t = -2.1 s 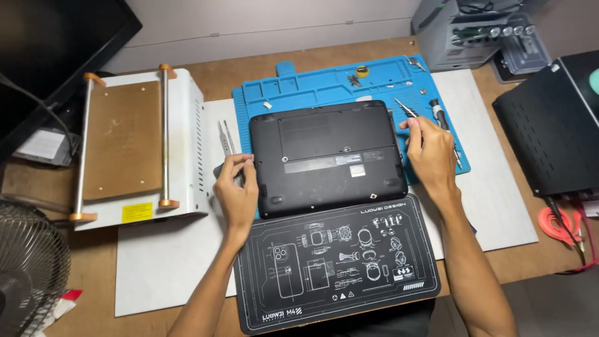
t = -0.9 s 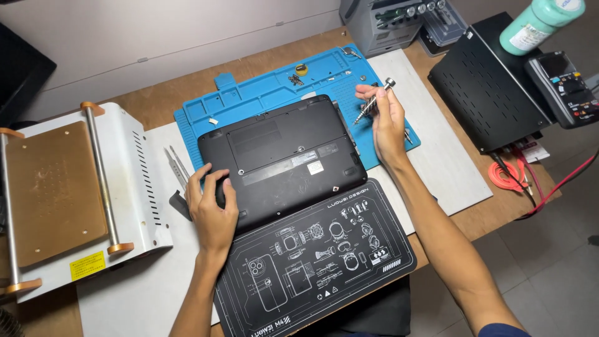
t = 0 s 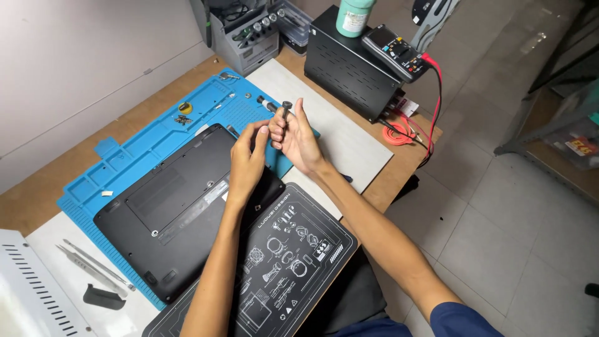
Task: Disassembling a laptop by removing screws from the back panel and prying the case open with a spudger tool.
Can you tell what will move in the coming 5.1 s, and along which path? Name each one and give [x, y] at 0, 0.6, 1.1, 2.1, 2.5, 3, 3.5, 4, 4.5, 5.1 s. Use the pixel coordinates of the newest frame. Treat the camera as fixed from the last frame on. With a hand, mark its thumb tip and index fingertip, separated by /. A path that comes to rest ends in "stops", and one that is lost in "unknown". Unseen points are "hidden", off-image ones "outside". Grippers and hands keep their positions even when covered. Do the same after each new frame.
silver precision screwdriver: [285, 116] [182, 127] [219, 142] [177, 159] [123, 161] [96, 181] [86, 192] [81, 193] [81, 192] [87, 199]
left hand: [266, 128]/[272, 121] [114, 194]/[121, 180] [211, 167]/[209, 154] [178, 183]/[170, 166] [103, 213]/[105, 199] [108, 216]/[106, 206] [120, 207]/[115, 202] [117, 207]/[114, 200] [111, 199]/[112, 195] [116, 203]/[110, 198]
right hand: [304, 98]/[281, 123] [191, 95]/[188, 132] [214, 118]/[216, 149] [180, 166]/[177, 163] [123, 176]/[125, 166] [93, 188]/[87, 182] [79, 210]/[89, 192] [88, 213]/[83, 198] [80, 199]/[88, 192] [86, 213]/[82, 195]

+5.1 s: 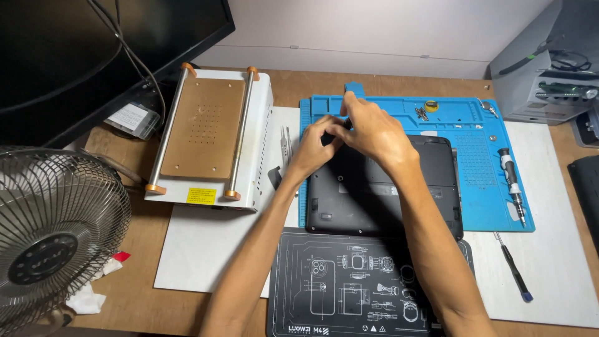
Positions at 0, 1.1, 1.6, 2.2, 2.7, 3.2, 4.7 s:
right hand: [337, 130]/[346, 117] [346, 130]/[346, 116] [344, 124]/[347, 117] [340, 127]/[346, 114] [346, 118]/[351, 113] [338, 120]/[349, 113] [344, 115]/[353, 116]

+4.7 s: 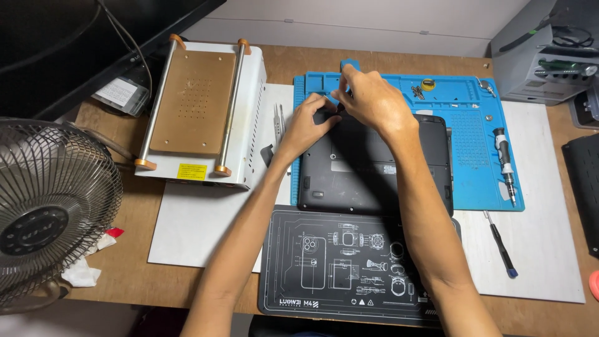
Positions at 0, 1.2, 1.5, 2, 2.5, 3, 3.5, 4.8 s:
right hand: [337, 91]/[347, 92] [342, 92]/[342, 92] [342, 96]/[341, 92] [339, 103]/[339, 83] [336, 104]/[339, 84] [338, 98]/[337, 84] stops

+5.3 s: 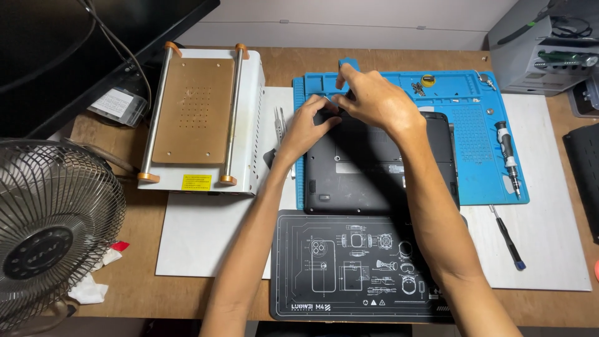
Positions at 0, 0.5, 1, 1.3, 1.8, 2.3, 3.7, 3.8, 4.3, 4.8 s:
small white plastic piece: hidden hidden hidden [326, 102] [328, 101] [330, 100] [299, 95] [301, 95] hidden hidden
left hand: [341, 118]/[336, 113] [340, 118]/[336, 114] [322, 108]/[334, 106] [311, 101]/[327, 99] [325, 105]/[333, 104] [329, 108]/[335, 103] [302, 100]/[297, 105] [301, 97]/[298, 101] [300, 89]/[304, 89] [289, 92]/[302, 83]
right hand: [337, 97]/[342, 89] [336, 93]/[342, 90] [347, 106]/[339, 90] [340, 102]/[340, 90] [341, 102]/[341, 89] [341, 99]/[343, 87] [341, 101]/[341, 88] [342, 100]/[342, 88] [342, 103]/[342, 87] [344, 109]/[342, 88]

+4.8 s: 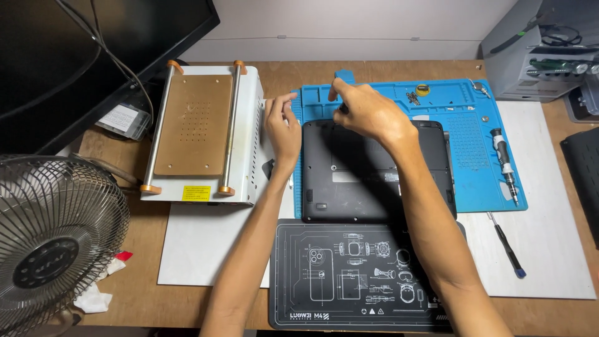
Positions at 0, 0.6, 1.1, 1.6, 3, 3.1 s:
left hand: [285, 104]/[297, 95] [320, 114]/[329, 110] [321, 113]/[327, 113] [313, 111]/[317, 110] [293, 114]/[308, 102] [289, 120]/[308, 101]
right hand: [337, 120]/[334, 100] [343, 120]/[333, 100] [340, 107]/[335, 91] [344, 105]/[339, 91] [345, 105]/[342, 95] [333, 108]/[329, 97]

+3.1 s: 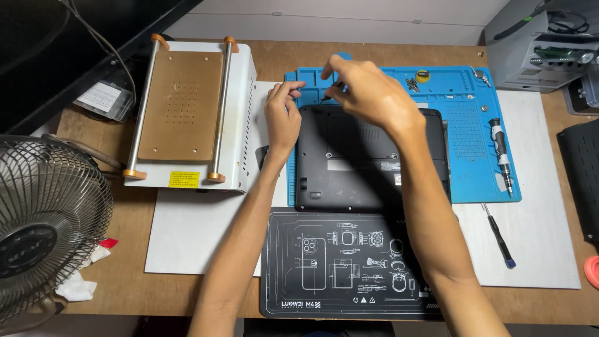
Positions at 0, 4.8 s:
silver precision screwdriver: [337, 88] [299, 88]
left hand: [284, 104]/[304, 85] [309, 93]/[306, 65]

